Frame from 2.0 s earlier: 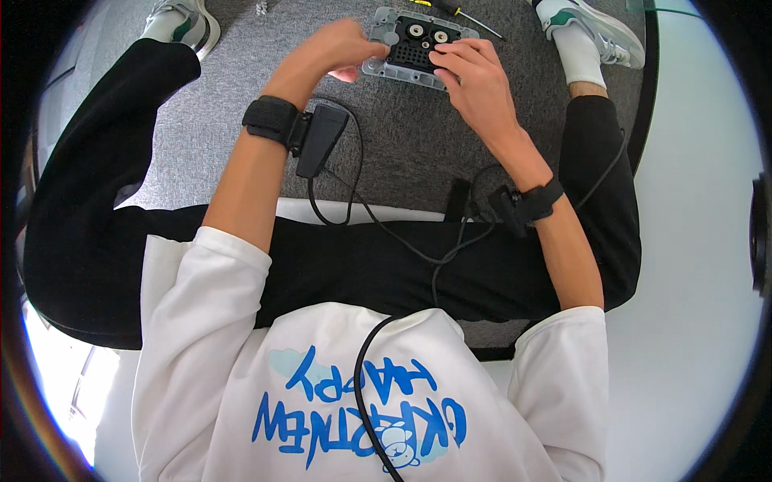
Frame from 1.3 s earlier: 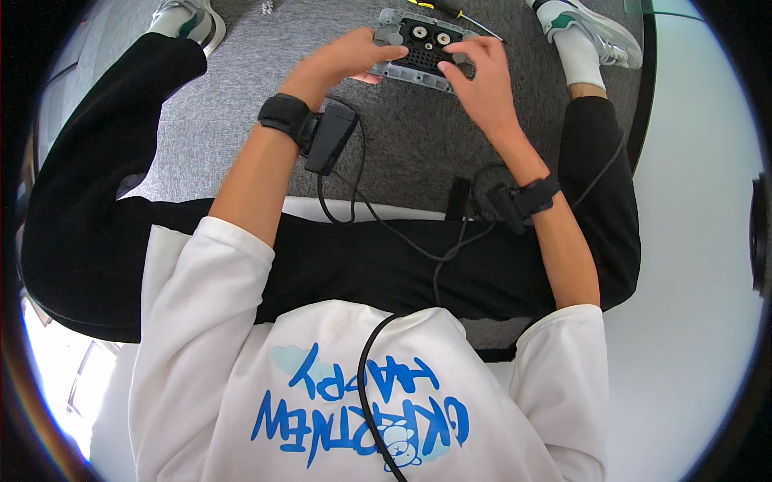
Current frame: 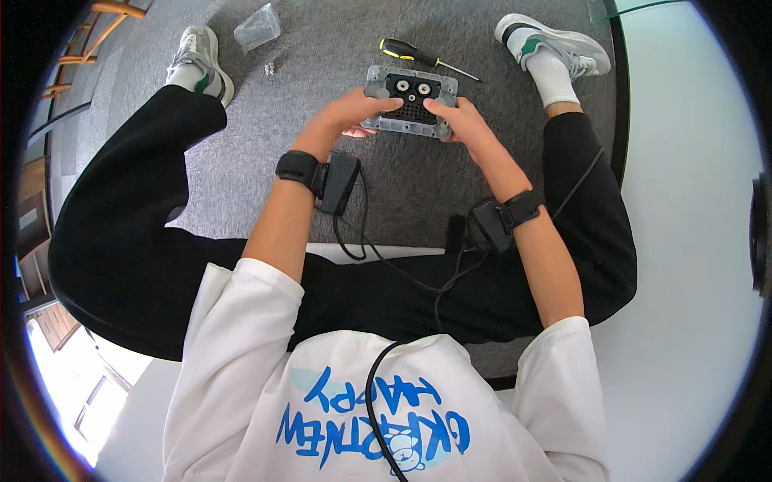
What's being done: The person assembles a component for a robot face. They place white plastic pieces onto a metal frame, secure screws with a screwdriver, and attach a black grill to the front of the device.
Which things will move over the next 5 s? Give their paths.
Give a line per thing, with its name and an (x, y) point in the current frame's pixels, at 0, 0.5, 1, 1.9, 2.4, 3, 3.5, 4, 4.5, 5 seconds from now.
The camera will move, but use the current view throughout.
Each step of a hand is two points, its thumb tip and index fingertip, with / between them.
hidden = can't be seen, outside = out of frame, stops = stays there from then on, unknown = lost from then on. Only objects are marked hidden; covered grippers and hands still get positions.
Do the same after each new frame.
gray metal frame with black grill: (410, 102) (412, 104) (441, 98) (411, 113) (410, 108) (409, 110) (387, 92) (383, 79) stops
left hand: (400, 107)/(385, 105) (396, 82)/(374, 98) (442, 78)/(416, 76) (402, 124)/(366, 103) (394, 117)/(372, 101) (393, 128)/(373, 106) (366, 100)/(337, 80) (350, 82)/(340, 90) (304, 60)/(288, 46) (295, 65)/(290, 62)
right hand: (420, 104)/(434, 105) (435, 93)/(438, 103) (480, 77)/(456, 93) (421, 126)/(453, 111) (426, 109)/(449, 106) (431, 108)/(449, 109) (413, 102)/(419, 96) (418, 86)/(409, 78) outside (441, 51)/(440, 38)

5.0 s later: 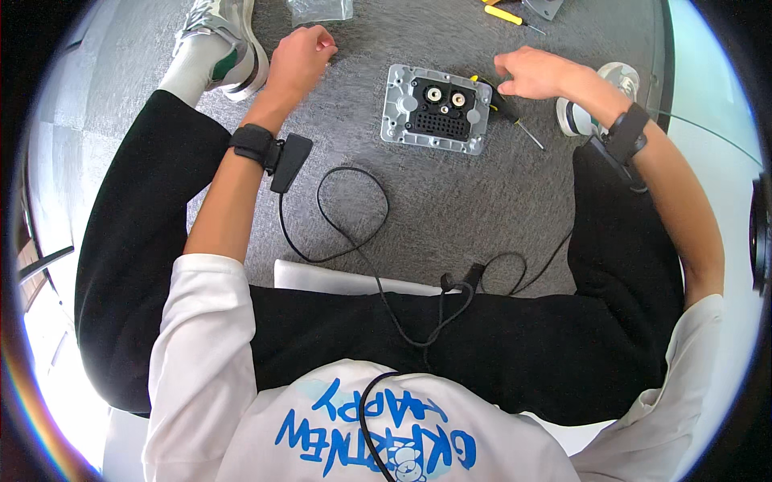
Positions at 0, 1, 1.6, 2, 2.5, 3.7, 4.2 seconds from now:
small silver screw: hidden (476, 53) (473, 115) (463, 115) (464, 110) (458, 105) (456, 105)
left hand: (333, 47)/(327, 41) (460, 48)/(462, 47) (385, 19)/(390, 21) (352, 12)/(358, 12) (327, 5)/(334, 6) (321, 14)/(333, 15) (322, 42)/(320, 38)
right hand: (506, 89)/(505, 73) (478, 59)/(482, 60) (476, 113)/(476, 105) (469, 116)/(474, 106) (466, 113)/(471, 105) (459, 105)/(473, 105) (455, 103)/(472, 103)

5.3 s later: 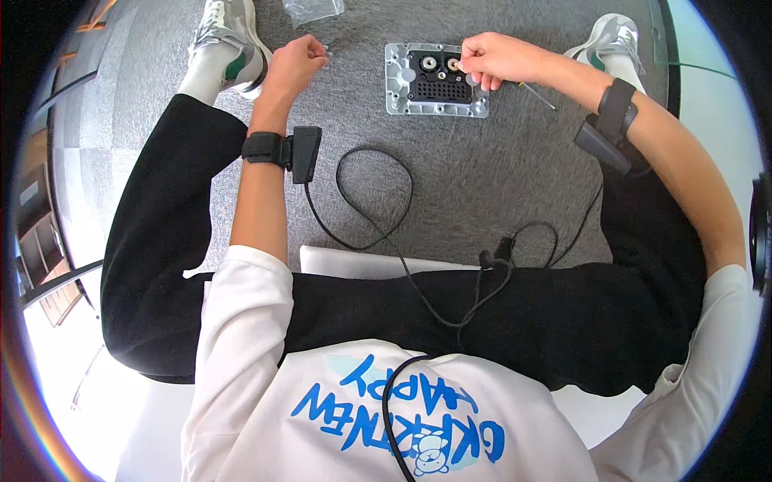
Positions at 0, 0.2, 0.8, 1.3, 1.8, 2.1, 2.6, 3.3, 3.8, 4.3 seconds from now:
small silver screw: hidden (327, 57) (384, 46) (412, 58) hidden hidden hidden hidden hidden hidden
left hand: (324, 59)/(317, 54) (323, 62)/(316, 57) (373, 41)/(373, 39) (407, 55)/(400, 55) (412, 80)/(404, 74) (416, 78)/(409, 68) (419, 77)/(413, 64) (412, 70)/(401, 64) stops

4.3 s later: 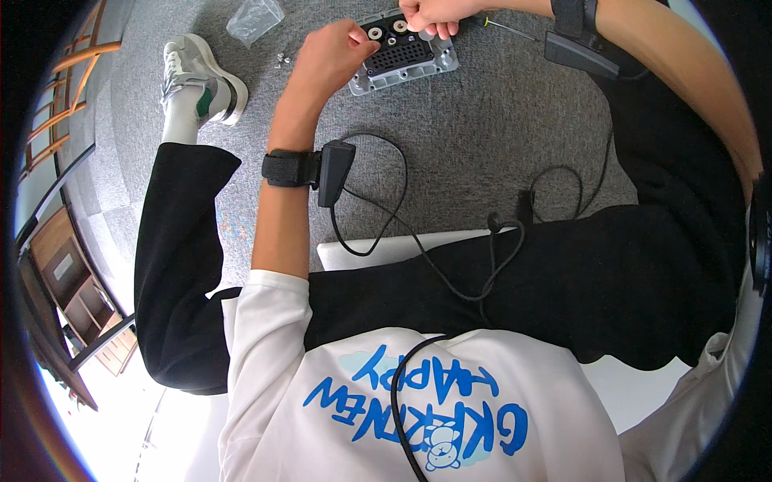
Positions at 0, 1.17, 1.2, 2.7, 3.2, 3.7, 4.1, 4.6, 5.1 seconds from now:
black and yellow screwdriver: (482, 19) (482, 19) (482, 19) (482, 19) (482, 19) (482, 19) (466, 16) outside outside
left hand: (373, 44)/(357, 43) (370, 45)/(364, 41) (371, 45)/(364, 41) (368, 46)/(355, 44) (369, 42)/(354, 42) (353, 32)/(335, 36) (354, 41)/(335, 38) (356, 42)/(350, 28) (332, 29)/(316, 18)
right hand: (405, 31)/(420, 34) (404, 30)/(418, 34) (403, 30)/(417, 34) (410, 32)/(421, 37) (412, 32)/(421, 38) outside (464, 11)/outside outside outside

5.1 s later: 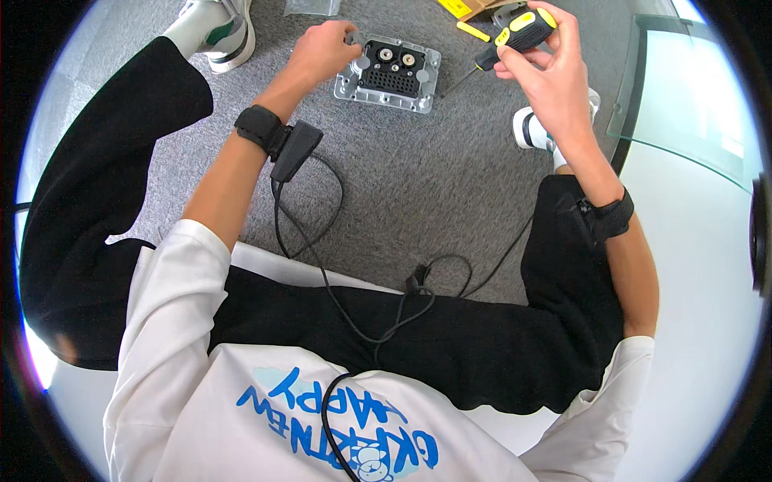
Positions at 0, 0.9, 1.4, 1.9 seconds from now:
black and yellow screwdriver: (505, 45) (482, 48) (472, 39) (451, 43)
left hand: (359, 52)/(352, 33) (353, 56)/(354, 34) (352, 54)/(352, 42) (435, 66)/(448, 31)
right hand: (505, 51)/(527, 8) (471, 53)/(506, 24) (460, 31)/(489, 16) (433, 43)/(478, 17)

